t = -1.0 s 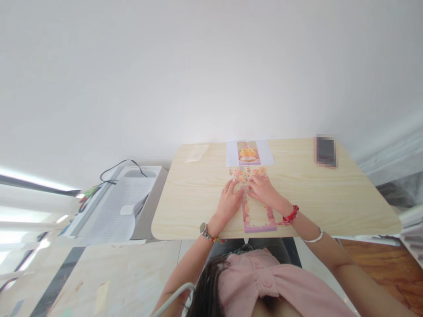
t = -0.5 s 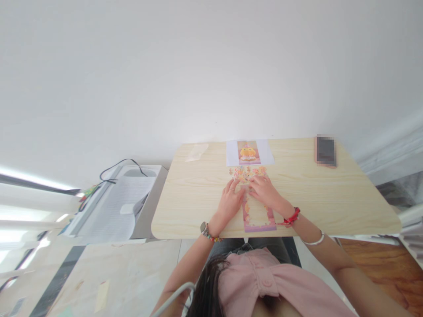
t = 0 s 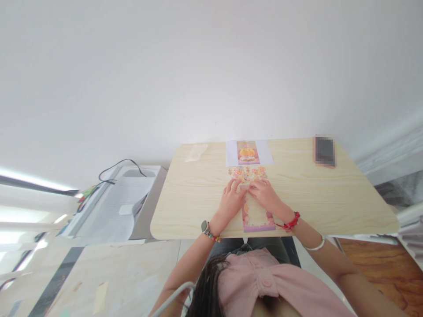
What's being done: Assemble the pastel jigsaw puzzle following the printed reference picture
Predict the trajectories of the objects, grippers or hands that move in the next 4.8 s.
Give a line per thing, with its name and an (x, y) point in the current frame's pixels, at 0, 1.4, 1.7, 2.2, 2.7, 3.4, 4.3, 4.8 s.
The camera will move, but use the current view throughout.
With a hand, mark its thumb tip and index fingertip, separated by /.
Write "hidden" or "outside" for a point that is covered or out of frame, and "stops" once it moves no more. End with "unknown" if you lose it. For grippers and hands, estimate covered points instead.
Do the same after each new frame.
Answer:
small pink jigsaw piece: hidden (264, 179) (258, 183) (255, 188) (252, 186) stops
left hand: (242, 196)/(248, 191) (232, 187)/(236, 182) (239, 189)/(243, 184) (243, 195)/(248, 193) (244, 196)/(248, 195) (246, 195)/(253, 191) (237, 188)/(242, 182) (236, 189)/(240, 183)
right hand: (249, 192)/(248, 195) (263, 182)/(263, 184) (258, 189)/(258, 190) (257, 196)/(259, 193) (254, 190)/(255, 187) (253, 189)/(254, 190) (269, 178)/(268, 176) (267, 179)/(266, 180)

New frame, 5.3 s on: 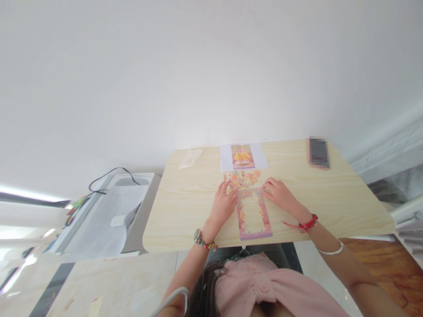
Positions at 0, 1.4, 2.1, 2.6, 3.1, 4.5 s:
small lavender jigsaw piece: hidden (239, 171) (262, 177) (267, 183) (267, 183) (259, 187)
left hand: (235, 196)/(238, 191) (220, 193)/(223, 189) (223, 193)/(225, 189) (225, 193)/(228, 188) (224, 194)/(227, 190) (229, 195)/(232, 190)
right hand: (263, 191)/(263, 193) (238, 174)/(238, 176) (261, 179)/(263, 180) (272, 186)/(267, 184) (273, 187)/(267, 186) (259, 194)/(259, 193)

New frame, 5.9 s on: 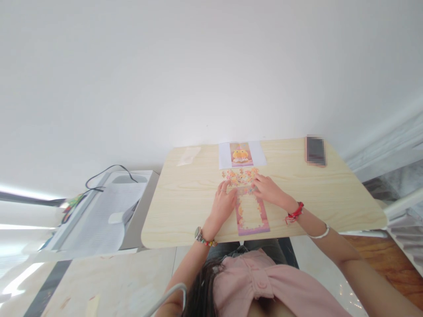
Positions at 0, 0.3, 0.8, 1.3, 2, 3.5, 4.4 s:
left hand: (233, 196)/(238, 192) (241, 200)/(247, 193) (244, 201)/(250, 192) (245, 201)/(251, 193) (246, 199)/(251, 194) (224, 192)/(227, 183) (220, 187)/(221, 180)
right hand: (255, 191)/(254, 190) (252, 193)/(251, 191) (253, 193)/(253, 192) (254, 192)/(255, 193) (255, 193)/(255, 197) (247, 183)/(246, 183) (254, 172)/(252, 175)

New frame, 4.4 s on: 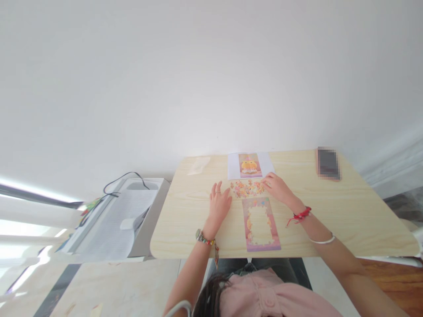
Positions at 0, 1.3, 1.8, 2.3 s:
right hand: (264, 184)/(261, 186) (260, 190)/(259, 191) (259, 191)/(260, 192) (260, 188)/(260, 190)

